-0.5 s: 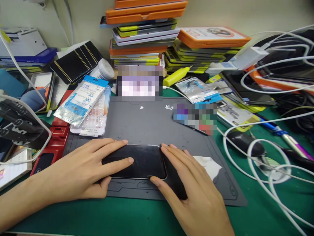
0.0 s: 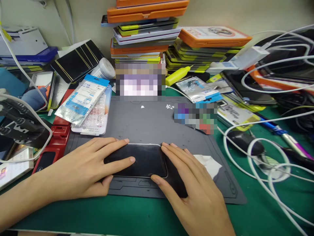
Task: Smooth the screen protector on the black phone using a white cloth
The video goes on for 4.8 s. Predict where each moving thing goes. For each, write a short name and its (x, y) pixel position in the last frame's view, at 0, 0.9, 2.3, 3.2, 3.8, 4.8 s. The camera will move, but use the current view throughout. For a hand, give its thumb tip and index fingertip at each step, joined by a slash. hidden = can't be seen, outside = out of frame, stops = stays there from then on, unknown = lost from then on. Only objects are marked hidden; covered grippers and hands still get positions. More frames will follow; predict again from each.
left hand: (108, 169)/(133, 160) (109, 170)/(134, 161) (110, 172)/(133, 162) (109, 170)/(134, 162) (111, 169)/(127, 147) (114, 173)/(126, 145)
right hand: (156, 173)/(161, 148) (155, 173)/(161, 148) (148, 173)/(157, 143) stops

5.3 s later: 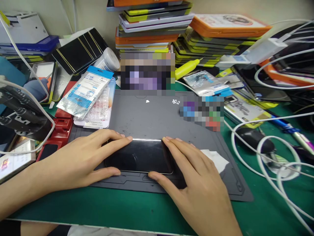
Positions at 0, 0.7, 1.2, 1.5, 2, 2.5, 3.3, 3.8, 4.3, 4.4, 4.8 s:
left hand: (118, 169)/(131, 140) (118, 175)/(131, 140) (118, 171)/(128, 144) (117, 171)/(127, 144) (115, 169)/(125, 142) (114, 168)/(127, 144) (115, 168)/(127, 143) (115, 170)/(125, 145) (100, 183)/(117, 169) (101, 179)/(114, 160) (101, 178)/(113, 156)
right hand: (151, 168)/(164, 140) (150, 170)/(163, 141) (149, 169)/(160, 141) (157, 161)/(164, 126) (139, 100)/(139, 86) (132, 104)/(129, 87) (131, 103)/(127, 85) (136, 103)/(138, 87) (125, 102)/(125, 90) (125, 103)/(124, 91) (127, 101)/(126, 90)

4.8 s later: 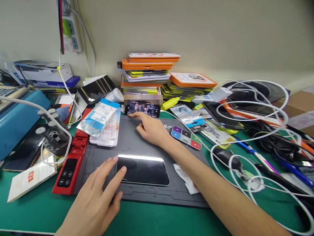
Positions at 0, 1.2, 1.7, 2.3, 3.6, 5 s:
left hand: (115, 189)/(126, 168) (116, 187)/(125, 165) (117, 186)/(125, 165) (116, 187)/(125, 165) (117, 187)/(124, 166) (36, 230)/(38, 229)
right hand: (133, 124)/(131, 116) (141, 124)/(135, 115) (138, 122)/(135, 116) (138, 120)/(138, 116) (135, 123)/(132, 115) (206, 198)/(193, 171)

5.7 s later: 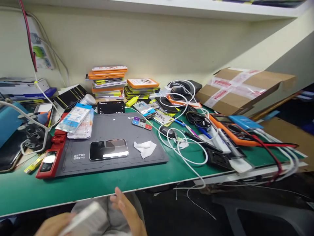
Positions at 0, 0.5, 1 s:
white cigarette pack with red emblem: (70, 204) (115, 228) outside
right hand: outside/(120, 201) (121, 223)/(122, 218) outside

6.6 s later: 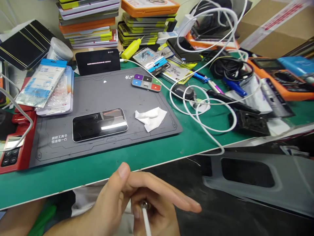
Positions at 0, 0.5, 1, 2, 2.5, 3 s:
yellow lighter: (145, 205) (144, 208) (141, 209) (141, 206) (141, 214) (144, 216)
left hand: (120, 158)/(190, 212) (118, 152)/(179, 198) (119, 151)/(171, 177) (125, 176)/(171, 186) (112, 170)/(184, 201) unknown
right hand: (127, 208)/(130, 208) (131, 209)/(133, 216) (132, 205)/(131, 217) (132, 220)/(124, 205) (134, 202)/(129, 206) (137, 202)/(134, 212)

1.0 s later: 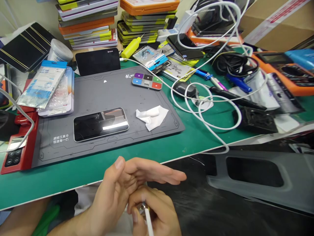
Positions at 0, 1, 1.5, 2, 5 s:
white cloth: (152, 117) (152, 117) (152, 117) (152, 117) (126, 127)
yellow lighter: (143, 208) (143, 203) (142, 211) (146, 214) outside
left hand: (120, 150)/(173, 176) (126, 175)/(173, 185) (113, 169)/(187, 200) unknown
right hand: (134, 205)/(133, 216) (134, 219)/(126, 205) (136, 201)/(131, 205) (139, 202)/(136, 212) (134, 130)/(132, 127)

